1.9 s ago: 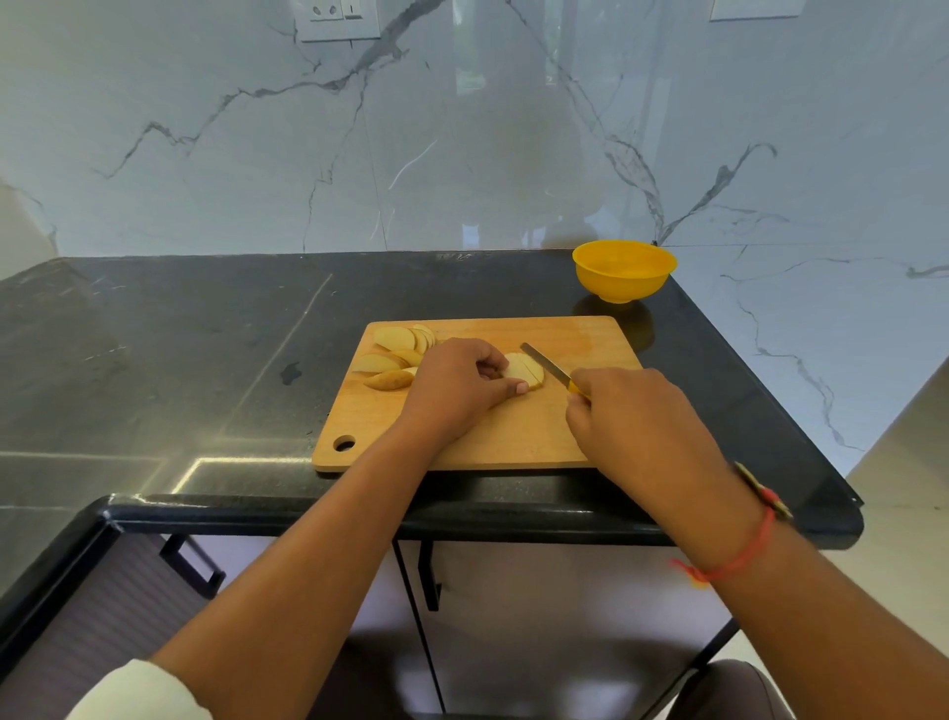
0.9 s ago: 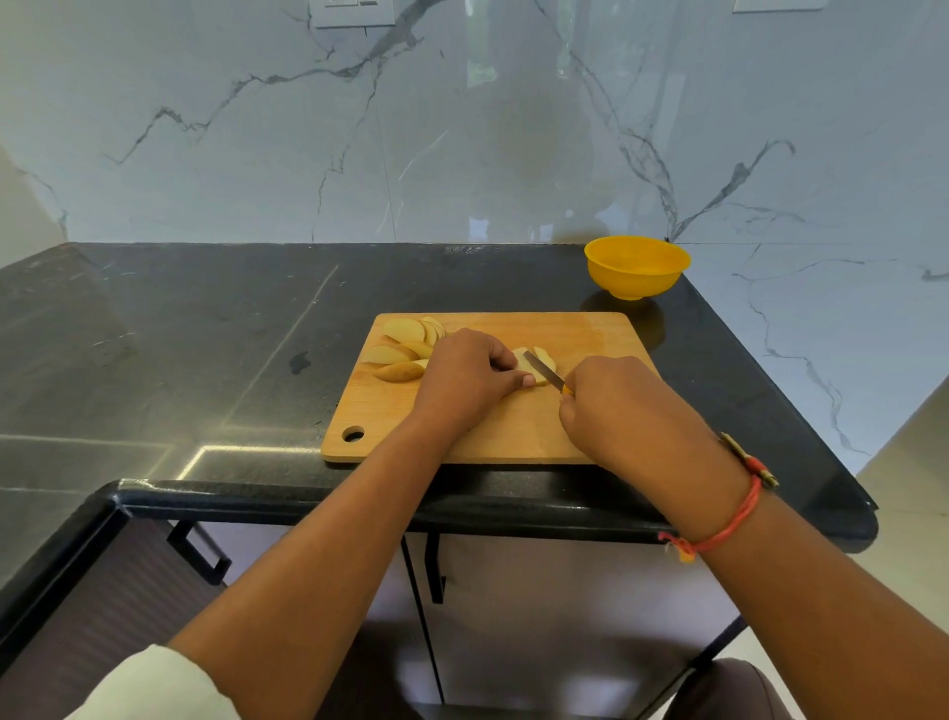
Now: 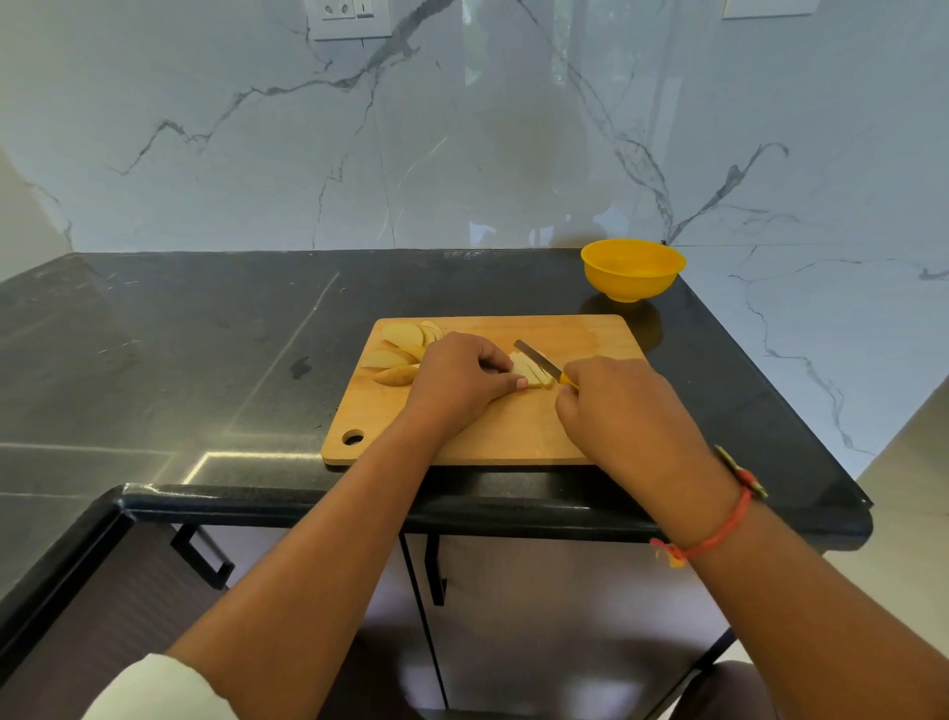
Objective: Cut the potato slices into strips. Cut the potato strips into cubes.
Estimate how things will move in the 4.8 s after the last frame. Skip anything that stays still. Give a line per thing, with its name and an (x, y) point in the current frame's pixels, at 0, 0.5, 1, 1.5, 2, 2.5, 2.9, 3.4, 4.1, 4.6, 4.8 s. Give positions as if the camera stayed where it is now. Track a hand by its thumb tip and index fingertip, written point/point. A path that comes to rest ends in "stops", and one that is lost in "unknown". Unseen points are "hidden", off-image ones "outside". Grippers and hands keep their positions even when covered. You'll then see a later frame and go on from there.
yellow-handled knife: (552, 370) (536, 369) (557, 391) (591, 374) (573, 328) (559, 332) (534, 337) (494, 292) (471, 307) (476, 305) (479, 304)
flat potato slice: (528, 370) (523, 369) (529, 366) (531, 368) (537, 376) (510, 392) (444, 391) (411, 398) stops
bunch of potato slices: (411, 337) (411, 337) (411, 337) (411, 337) (411, 337) (411, 337) (411, 337) (417, 332) (430, 336) stops
left hand: (526, 376)/(514, 365) (525, 373)/(517, 369) (521, 369)/(516, 366) (518, 369)/(516, 357) (549, 383)/(566, 364) (530, 389)/(526, 369) (463, 382)/(456, 367) (426, 324)/(421, 298) (425, 322)/(434, 324) (417, 336)/(427, 323) (414, 335)/(430, 321)
right hand: (565, 380)/(565, 392) (540, 381)/(547, 376) (567, 411)/(571, 405) (601, 388)/(606, 394) (578, 345)/(575, 341) (566, 347)/(566, 340) (540, 347)/(538, 344) (488, 319)/(496, 324) (456, 349)/(468, 330) (471, 343)/(471, 327) (476, 341)/(474, 326)

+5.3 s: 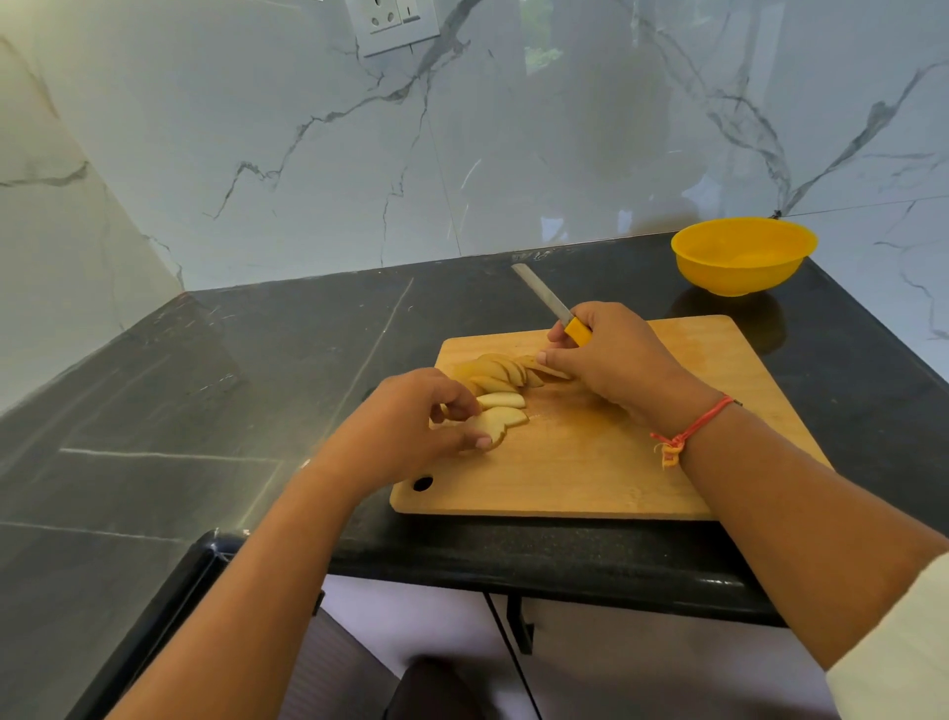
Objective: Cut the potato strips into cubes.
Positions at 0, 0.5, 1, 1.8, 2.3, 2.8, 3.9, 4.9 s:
yellow-handled knife: (560, 310) (572, 311) (569, 315) (703, 349) (667, 360) (688, 375) (664, 409) (642, 401)
potato strip: hidden hidden hidden (640, 398) (638, 399) (650, 388) (625, 385) (615, 385)
left hand: (489, 436)/(486, 409) (485, 447)/(482, 417) (492, 427)/(500, 419) (648, 382)/(645, 362) (587, 386)/(581, 383) (651, 387)/(641, 380) (624, 376)/(617, 380) (603, 375)/(601, 372)
right hand: (538, 349)/(553, 336) (549, 345)/(564, 338) (551, 347)/(564, 339) (710, 368)/(701, 380) (676, 373)/(664, 369) (693, 383)/(689, 375) (673, 426)/(667, 423) (640, 405)/(638, 409)

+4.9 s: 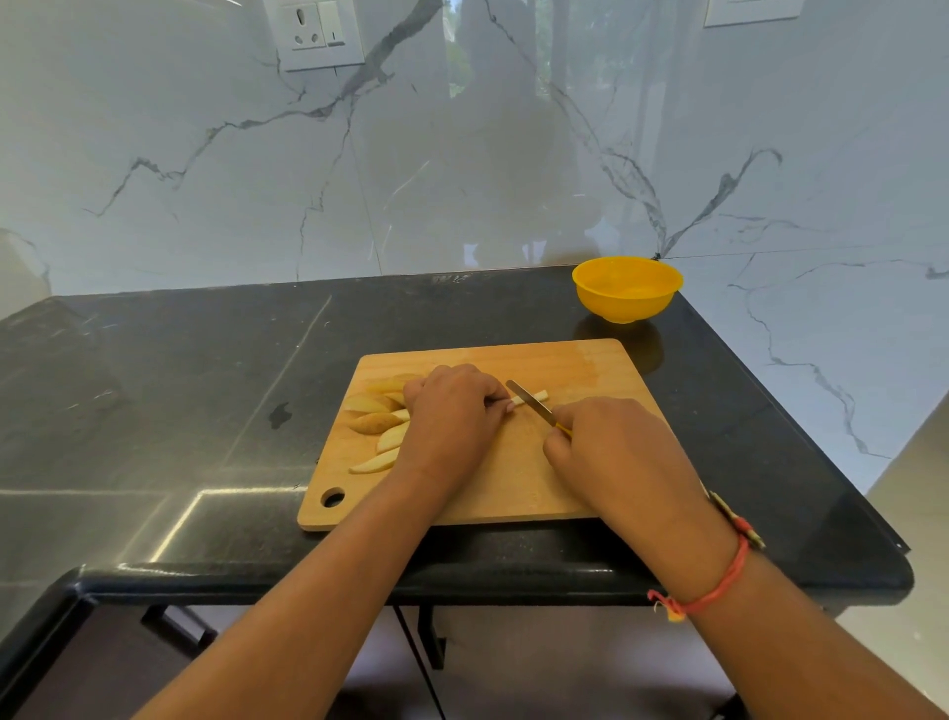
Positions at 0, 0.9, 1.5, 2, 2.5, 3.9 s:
yellow-handled knife: (544, 413) (538, 421) (561, 425) (527, 423) (565, 428) (613, 370)
potato strip: (522, 399) (521, 402) (521, 401) (522, 403) (521, 404) (586, 377)
left hand: (511, 390)/(510, 387) (506, 393)/(503, 376) (499, 391)/(496, 373) (499, 400)/(495, 380) (497, 399)/(495, 380) (556, 365)/(559, 348)
right hand: (542, 417)/(541, 420) (533, 422)/(530, 414) (562, 431)/(555, 427) (529, 428)/(525, 435) (572, 437)/(561, 426) (610, 380)/(602, 380)

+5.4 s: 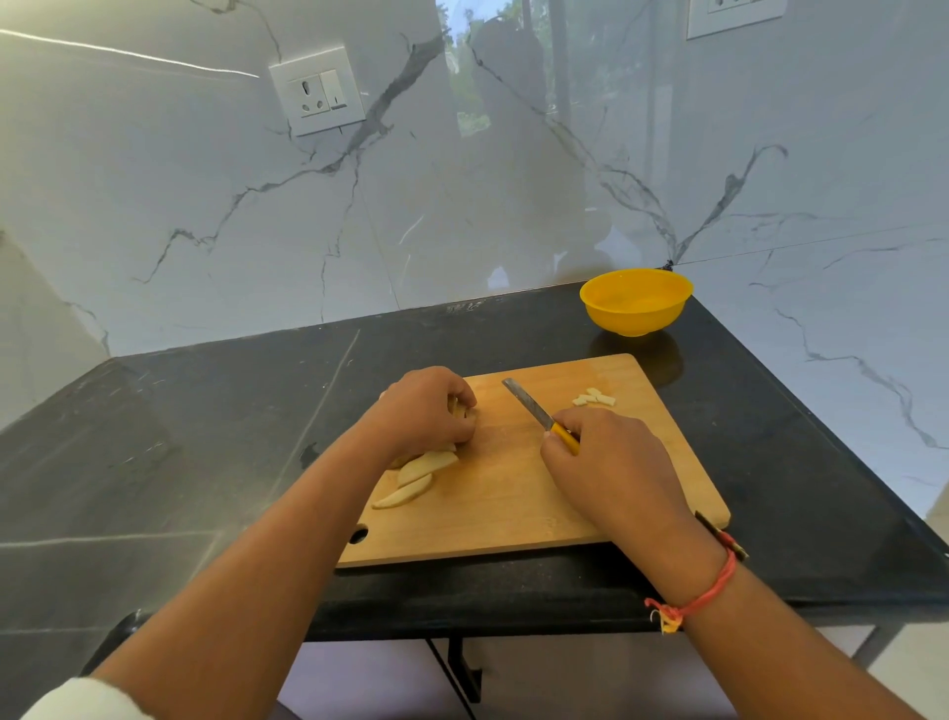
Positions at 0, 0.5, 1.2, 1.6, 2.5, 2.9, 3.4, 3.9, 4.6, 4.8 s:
yellow-handled knife: (543, 417) (544, 417) (573, 423) (576, 437) (558, 435) (574, 449) (549, 439) (566, 452) (547, 435) (552, 439)
left hand: (474, 424)/(476, 404) (458, 392)/(470, 378) (524, 419)/(521, 410) (527, 423)/(530, 407) (529, 416)/(530, 410) (530, 417)/(531, 413) (521, 422)/(518, 419) (522, 422)/(519, 421) stops
right hand: (540, 421)/(539, 411) (541, 420)/(538, 412) (574, 424)/(570, 412) (572, 438)/(572, 421) (557, 438)/(559, 444) (588, 461)/(583, 467) (550, 441)/(547, 435) (585, 476)/(579, 473) (544, 440)/(544, 433) (552, 442)/(553, 442)

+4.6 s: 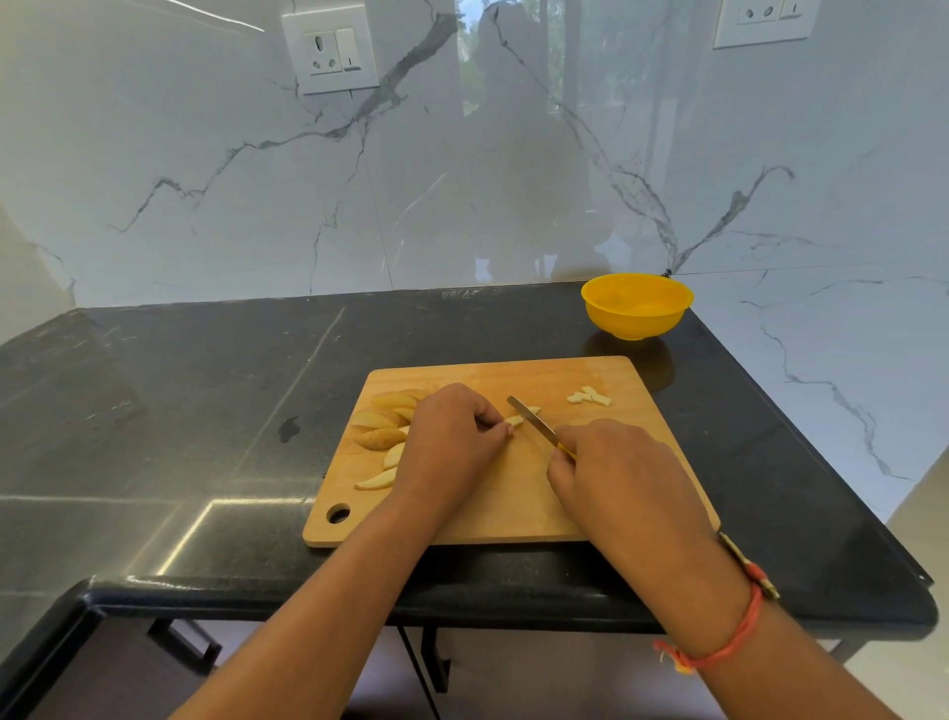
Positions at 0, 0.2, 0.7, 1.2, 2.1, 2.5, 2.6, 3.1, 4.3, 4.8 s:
yellow-handled knife: (544, 429) (549, 433) (576, 442) (540, 429) (556, 443) (527, 436) (527, 437) (566, 456) (626, 405) (618, 401)
potato strip: (516, 420) (515, 420) (514, 420) (513, 421) (512, 425) (508, 429) (509, 430) (511, 424) (558, 402) (578, 398)
left hand: (514, 414)/(509, 412) (512, 414)/(508, 416) (512, 415)/(509, 417) (505, 417)/(508, 420) (511, 419)/(505, 419) (504, 418)/(506, 421) (501, 419)/(504, 427) (506, 418)/(503, 412) (561, 403)/(548, 382) (549, 388)/(541, 362)
right hand: (542, 434)/(540, 427) (549, 436)/(548, 436) (579, 438)/(583, 457) (536, 431)/(532, 410) (558, 449)/(548, 436) (531, 443)/(525, 432) (532, 448)/(526, 441) (586, 461)/(574, 452) (640, 412)/(627, 420) (630, 406)/(619, 410)

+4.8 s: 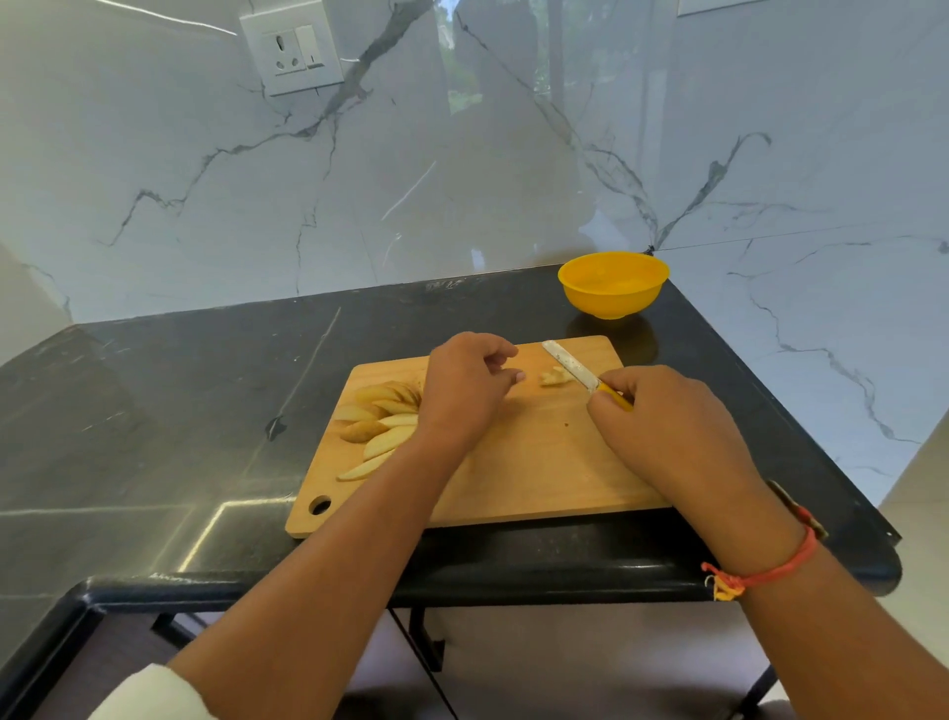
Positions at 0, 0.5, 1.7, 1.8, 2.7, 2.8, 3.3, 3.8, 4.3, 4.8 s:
yellow-handled knife: (587, 379) (519, 394) (546, 407) (544, 412) (555, 430) (560, 426) (533, 422) (526, 425) (549, 427) (520, 426)
potato strip: hidden (441, 393) (508, 409) (508, 410) (515, 411) (516, 411) (506, 416) stops
left hand: (523, 371)/(515, 346) (449, 392)/(421, 379) (502, 405)/(503, 388) (507, 401)/(506, 388) (513, 400)/(509, 399) (510, 401)/(508, 395) (502, 405)/(496, 402) (501, 405)/(494, 409) (500, 409)/(491, 404) (493, 409)/(491, 407)
right hand: (598, 383)/(590, 388) (522, 395)/(519, 384) (550, 408)/(547, 394) (547, 412)/(545, 399) (571, 452)/(560, 438) (572, 438)/(560, 431) (535, 422)/(528, 402) (539, 448)/(536, 447) (556, 437)/(548, 430) (525, 433)/(518, 420)

